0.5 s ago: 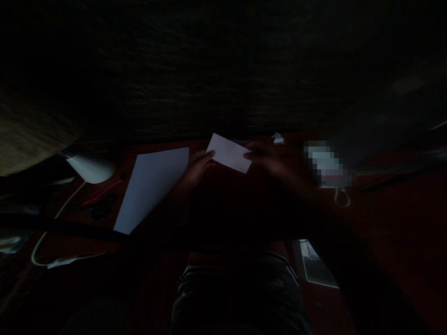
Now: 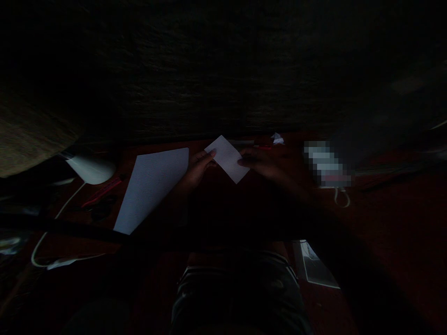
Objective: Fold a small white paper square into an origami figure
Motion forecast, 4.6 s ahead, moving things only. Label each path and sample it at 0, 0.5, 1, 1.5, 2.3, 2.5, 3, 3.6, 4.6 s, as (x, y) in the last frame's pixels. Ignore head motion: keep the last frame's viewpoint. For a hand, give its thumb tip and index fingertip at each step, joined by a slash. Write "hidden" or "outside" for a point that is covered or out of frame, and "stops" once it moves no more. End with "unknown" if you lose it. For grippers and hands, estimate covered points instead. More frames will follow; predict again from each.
left hand: (217, 151)/(217, 156) (225, 158)/(222, 160) (223, 158)/(221, 159) (219, 156)/(219, 155) (225, 162)/(215, 158) (227, 164)/(218, 155) (227, 160)/(222, 160) (226, 159)/(222, 160) (222, 155)/(217, 154)
right hand: (235, 164)/(238, 161) (231, 161)/(236, 164) (229, 159)/(234, 160) (234, 159)/(234, 156) (226, 158)/(229, 159) (226, 159)/(237, 165) (226, 159)/(234, 164) (227, 158)/(234, 164) (230, 154)/(238, 161)

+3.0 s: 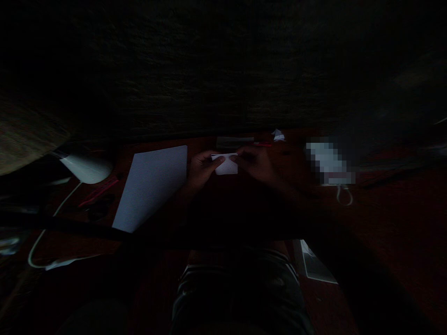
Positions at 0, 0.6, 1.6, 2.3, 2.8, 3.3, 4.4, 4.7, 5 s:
left hand: (226, 157)/(221, 158) (225, 157)/(222, 158) (221, 153)/(216, 152) stops

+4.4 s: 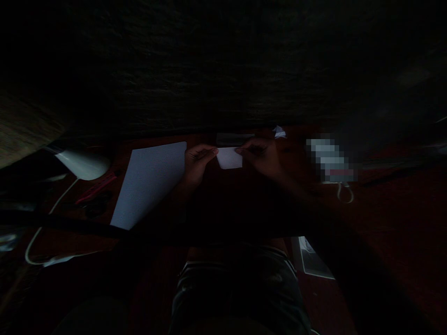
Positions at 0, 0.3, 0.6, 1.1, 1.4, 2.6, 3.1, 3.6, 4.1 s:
small folded white paper: (230, 158) (230, 158) (230, 158) (229, 160) (228, 161) (231, 165) (233, 175) (234, 178) (235, 170)
left hand: (220, 149)/(214, 152) (221, 149)/(214, 152) (220, 149)/(214, 152) (221, 149)/(214, 153) (221, 150)/(215, 154) (227, 154)/(220, 160) (229, 160)/(222, 165) stops
right hand: (231, 149)/(238, 155) (230, 149)/(239, 155) (231, 148)/(239, 155) (231, 150)/(239, 157) (230, 152)/(239, 158) (227, 155)/(234, 159) (225, 160)/(230, 162) (225, 161)/(230, 163) (228, 152)/(234, 157)

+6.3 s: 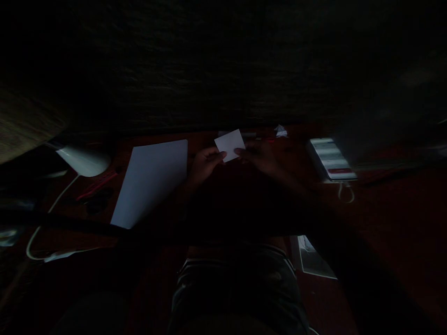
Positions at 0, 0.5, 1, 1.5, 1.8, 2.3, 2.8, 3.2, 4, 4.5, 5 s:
small folded white paper: (230, 145) (229, 152) (226, 155) (228, 153) (230, 153) (226, 155) (226, 155) (230, 175) (237, 162) (234, 155) (229, 155)
left hand: (228, 152)/(222, 160) (222, 145)/(216, 155) (223, 147)/(217, 150) (226, 149)/(217, 151) (228, 151)/(220, 152) (223, 148)/(215, 151) (222, 148)/(214, 150) (229, 162)/(223, 163) (224, 153)/(219, 159) (222, 150)/(217, 153) (226, 156)/(217, 152)
right hand: (229, 149)/(236, 155) (228, 155)/(237, 161) (227, 155)/(238, 163) (233, 155)/(234, 158) (235, 154)/(234, 155) (233, 157)/(232, 158) (229, 158)/(233, 161) (227, 157)/(231, 162) (238, 145)/(243, 151) (235, 147)/(239, 150) (232, 151)/(236, 145)

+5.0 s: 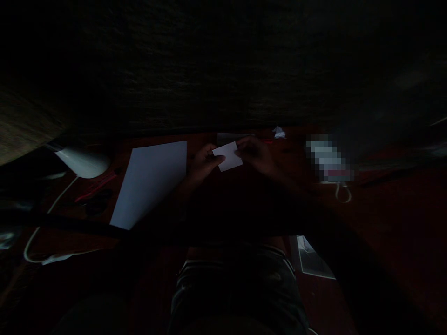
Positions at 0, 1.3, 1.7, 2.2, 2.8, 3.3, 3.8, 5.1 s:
small folded white paper: (228, 156) (231, 155) (231, 154) (232, 152) (233, 141) (238, 151) (239, 158) (231, 160)
left hand: (225, 157)/(216, 154) (227, 161)/(224, 148) (222, 155)/(218, 155) (220, 161)/(224, 155) (225, 157)/(223, 137) (220, 148)/(219, 141) (234, 170)/(232, 169) (228, 159)/(229, 154)
right hand: (231, 153)/(235, 147) (236, 150)/(238, 153) (234, 146)/(239, 143) (240, 149)/(242, 151) (239, 142)/(248, 135) (243, 147)/(241, 130) (243, 155)/(242, 162) (230, 151)/(239, 152)

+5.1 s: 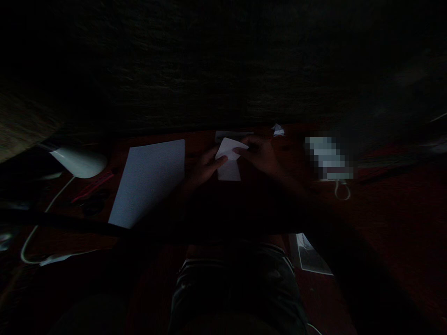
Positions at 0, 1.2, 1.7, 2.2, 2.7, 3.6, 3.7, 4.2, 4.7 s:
left hand: (227, 157)/(228, 152) (224, 150)/(225, 142) (211, 138)/(221, 139) unknown
right hand: (228, 150)/(237, 150) (228, 149)/(225, 145) (229, 152)/(223, 146) (230, 153)/(230, 150) (230, 154)/(226, 156) (235, 153)/(233, 148) (234, 150)/(234, 150) (229, 149)/(235, 153) (228, 152)/(232, 154)

